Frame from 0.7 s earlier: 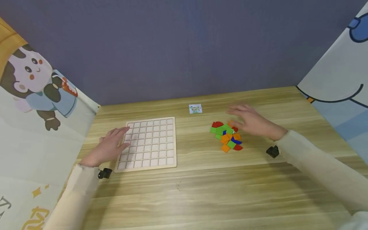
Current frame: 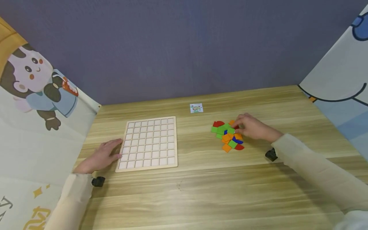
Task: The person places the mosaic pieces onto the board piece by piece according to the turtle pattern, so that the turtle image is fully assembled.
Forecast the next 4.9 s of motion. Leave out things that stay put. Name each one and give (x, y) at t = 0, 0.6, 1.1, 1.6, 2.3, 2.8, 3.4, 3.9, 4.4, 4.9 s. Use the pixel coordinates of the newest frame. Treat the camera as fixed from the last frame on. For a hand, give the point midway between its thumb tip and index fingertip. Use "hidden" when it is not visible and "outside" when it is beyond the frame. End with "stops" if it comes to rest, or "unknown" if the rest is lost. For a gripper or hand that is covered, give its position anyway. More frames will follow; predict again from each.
wooden grid board: (149, 143) (149, 143) (149, 143) (150, 143) (151, 142) (156, 142) (161, 141) stops
white eye tile: (234, 131) (234, 130) (233, 129) (233, 123) (212, 116) (197, 117) (176, 122) (162, 129) (153, 132) (147, 130)
right hand: (236, 131) (232, 130) (234, 131) (235, 125) (214, 118) (199, 118) (177, 124) (163, 131) (153, 133) (148, 132)

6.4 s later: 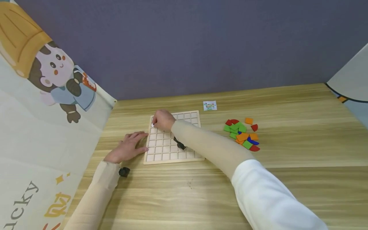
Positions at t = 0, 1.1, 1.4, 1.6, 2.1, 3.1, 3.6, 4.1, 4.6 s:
left hand: (148, 141) (149, 136) stops
right hand: (154, 125) (158, 126) (157, 127) (157, 126) (162, 121) (222, 111) (239, 123) (244, 131) (244, 131)

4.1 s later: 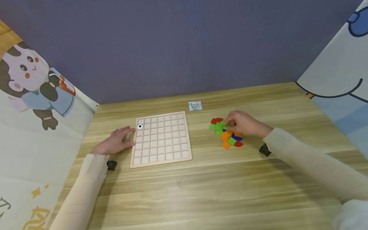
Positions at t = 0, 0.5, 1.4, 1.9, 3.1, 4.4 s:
green square tile: (227, 127) (226, 127) (218, 124) (201, 125) (170, 126) (152, 127)
right hand: (228, 129) (228, 129) (221, 126) (205, 127) (172, 128) (154, 130)

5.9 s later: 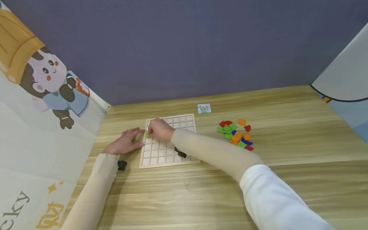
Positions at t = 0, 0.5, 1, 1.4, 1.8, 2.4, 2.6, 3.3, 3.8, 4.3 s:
red quarter-circle tile: (228, 123) (228, 123) (228, 123) (228, 123) (228, 123) (228, 123) (228, 123) (228, 123) (227, 124) (219, 122)
right hand: (150, 136) (149, 135) (149, 135) (151, 136) (154, 132) (174, 116) (180, 114) (211, 116) (224, 122) (220, 123)

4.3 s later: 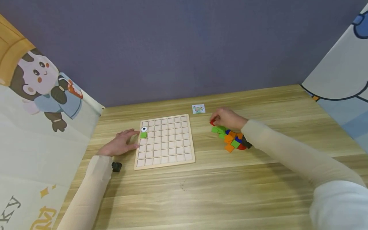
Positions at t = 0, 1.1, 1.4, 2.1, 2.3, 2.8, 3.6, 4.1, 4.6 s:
red quarter-circle tile: (213, 121) (196, 116) (183, 119) (159, 125) (156, 127) (151, 128) stops
right hand: (214, 123) (197, 119) (183, 121) (159, 128) (156, 129) (151, 129) (152, 128) (174, 117) (199, 117)

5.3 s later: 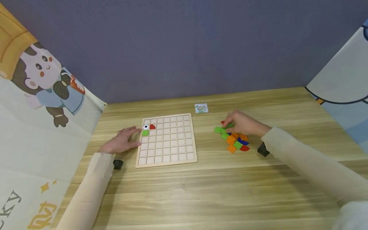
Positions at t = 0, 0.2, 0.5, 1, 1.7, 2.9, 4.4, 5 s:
green square tile: (223, 130) (223, 130) (223, 130) (222, 129) (220, 130) (185, 125) (151, 133) (151, 133)
right hand: (226, 131) (227, 132) (227, 132) (224, 131) (222, 132) (187, 127) (153, 134) (153, 133)

